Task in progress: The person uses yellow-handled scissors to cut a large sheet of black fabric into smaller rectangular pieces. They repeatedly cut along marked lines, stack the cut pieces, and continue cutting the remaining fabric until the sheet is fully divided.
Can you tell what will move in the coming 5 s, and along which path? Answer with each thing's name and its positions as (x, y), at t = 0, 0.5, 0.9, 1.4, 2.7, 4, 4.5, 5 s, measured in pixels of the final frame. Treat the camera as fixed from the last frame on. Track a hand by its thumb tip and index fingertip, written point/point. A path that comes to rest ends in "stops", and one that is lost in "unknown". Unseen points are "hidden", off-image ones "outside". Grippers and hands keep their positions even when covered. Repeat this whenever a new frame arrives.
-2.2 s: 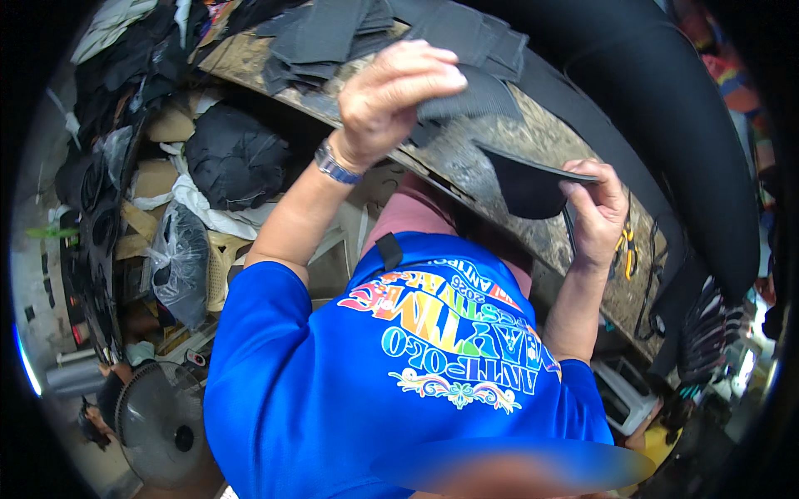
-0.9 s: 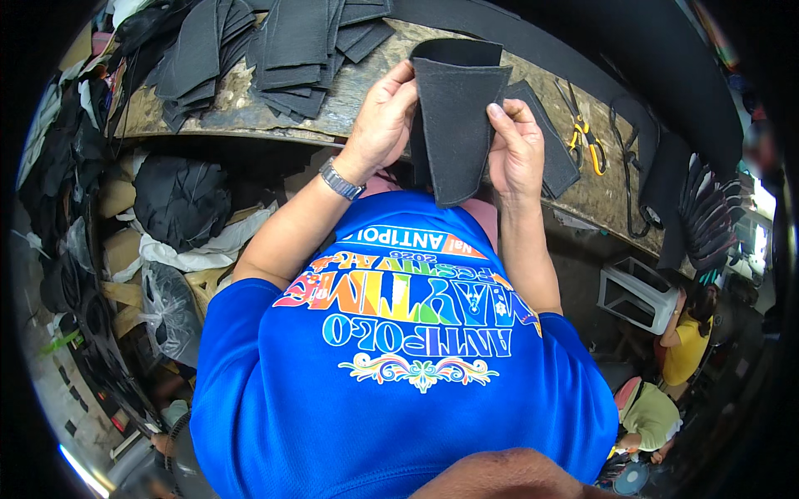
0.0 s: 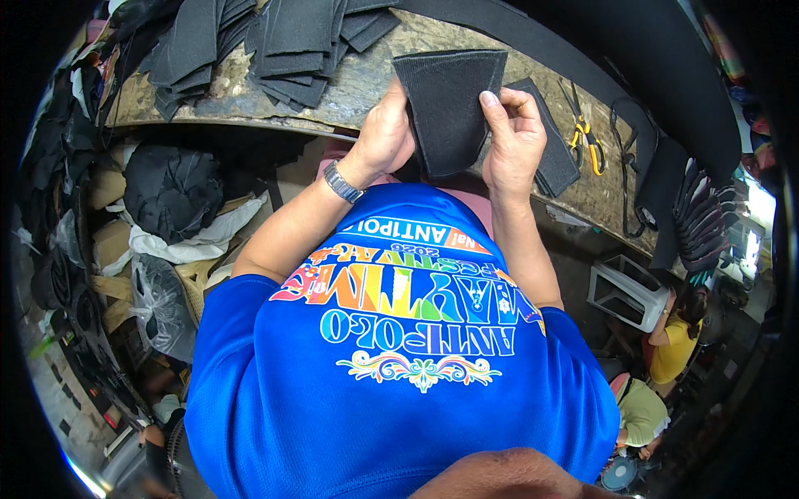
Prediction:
yellow-handled scissors: (583, 133) (583, 133) (583, 133) (583, 133) (533, 139) (599, 142) (609, 163) (609, 163)
black fabric piece: (449, 110) (442, 115) (468, 158) (465, 162) (427, 135) (407, 134) (483, 120) (529, 133)
left hand: (410, 76)/(447, 69) (439, 87)/(448, 73) (448, 212)/(483, 212) (445, 211)/(480, 204) (447, 96)/(456, 99) (414, 100)/(426, 99) (462, 74)/(476, 62) (499, 102)/(501, 76)
right hand: (485, 97)/(496, 96) (468, 100)/(484, 91) (472, 120)/(488, 105) (481, 122)/(498, 104) (534, 173)/(525, 161) (597, 162)/(609, 163) (512, 173)/(520, 131) (558, 142)/(558, 132)

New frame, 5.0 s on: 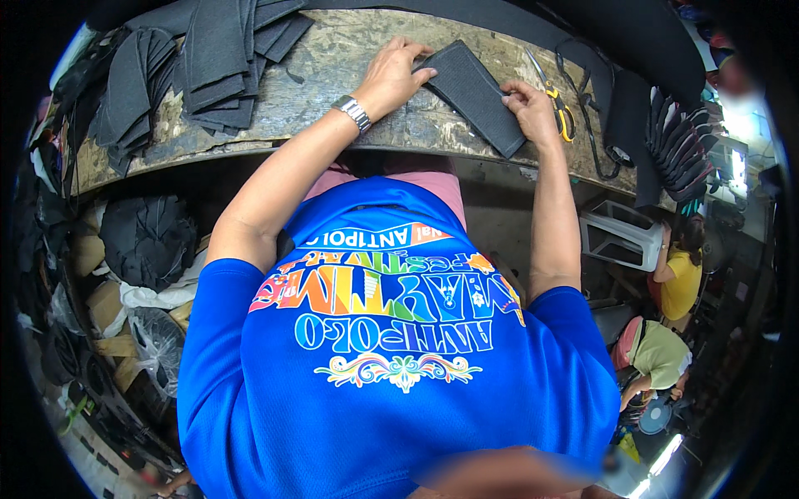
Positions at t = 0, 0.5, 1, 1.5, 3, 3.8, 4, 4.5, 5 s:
stack of black fabric pieces: (474, 100) (481, 98) (440, 81) (476, 75) stops
black fabric piece: (472, 96) (481, 97) (479, 86) (478, 76) hidden (498, 76) stops
black fabric piece: hidden hidden hidden (208, 42) (189, 59) (345, 117) (319, 112) (366, 84) (366, 97)
black fabric piece: hidden hidden hidden hidden (133, 80) (120, 67) (324, 23) (350, 26) hidden
left hand: (432, 73)/(428, 47) (447, 79)/(446, 50) (393, 90)/(413, 63) (355, 84)/(356, 43) (125, 58)/(104, 61) (93, 63)/(84, 54) (288, 64)/(279, 32) (321, 63)/(348, 37) (345, 66)/(360, 46)
right hand: (505, 99)/(504, 89) (497, 127)/(518, 109) (473, 104)/(487, 80) (513, 86)/(521, 68) (253, 40)/(237, 30) (374, 99)/(381, 92) (350, 74)/(362, 71) (401, 56)/(408, 50) (394, 58)/(402, 52)

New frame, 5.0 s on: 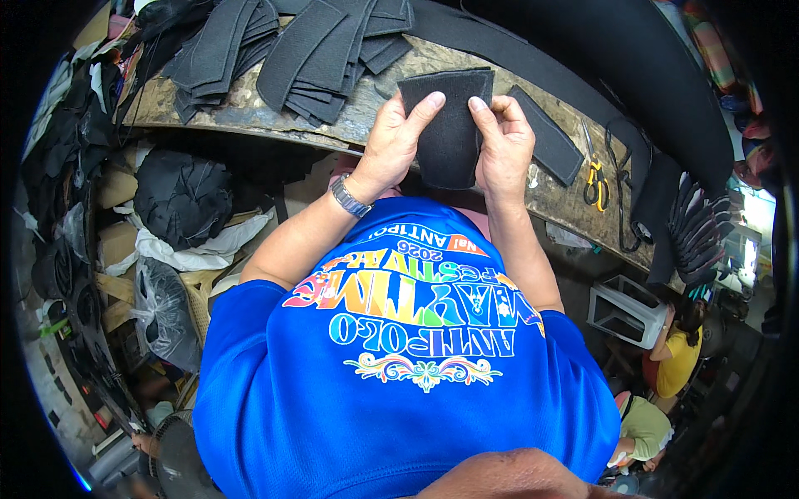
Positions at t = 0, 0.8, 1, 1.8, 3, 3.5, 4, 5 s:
black fabric piece: (447, 127) (538, 131) (530, 132) (545, 134) stops
black fabric piece: (297, 52) (297, 52) (297, 52) (297, 52) (426, 137) (408, 142) (403, 145) (433, 129)
black fabric piece: hidden hidden hidden (212, 50) (283, 66) (295, 75) (399, 46) hidden
left hand: (435, 97)/(448, 84) (419, 120)/(428, 109) (390, 119)/(399, 108) (260, 27)/(230, 13) (292, 65)/(305, 48) (314, 76)/(315, 47) (377, 60)/(381, 34) (420, 102)/(435, 94)
right hand: (473, 102)/(479, 99) (547, 115)/(544, 108) (540, 119)/(543, 108) (312, 33)/(308, 11) (464, 179)/(470, 185) (410, 129)/(423, 111) (440, 129)/(443, 117) (463, 105)/(465, 105)

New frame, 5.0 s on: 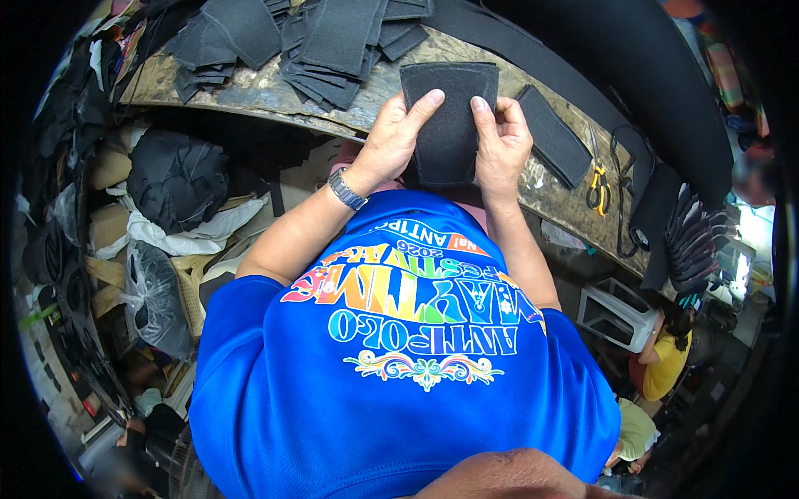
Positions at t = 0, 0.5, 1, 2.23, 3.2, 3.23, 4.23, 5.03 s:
black fabric piece: (448, 122) (566, 131) (541, 132) (558, 131) stops
black fabric piece: (340, 31) (340, 31) (340, 31) (341, 36) (533, 133) (529, 131) (467, 131) (463, 131)
black fabric piece: (243, 27) (243, 27) (243, 27) (241, 23) (403, 100) (404, 99) (471, 81) hidden
left hand: (435, 93)/(450, 86) (440, 114)/(449, 101) (391, 118)/(399, 105) (248, 67)/(261, 38) (435, 107)/(446, 84) (444, 114)/(450, 89) (449, 85)/(483, 89) (466, 113)/(476, 101)
right hand: (478, 101)/(480, 100) (580, 115)/(576, 105) (554, 117)/(560, 101) (335, 18)/(323, 13) (560, 132)/(566, 121) (555, 132)/(562, 120) (497, 122)/(509, 125) (493, 123)/(506, 118)

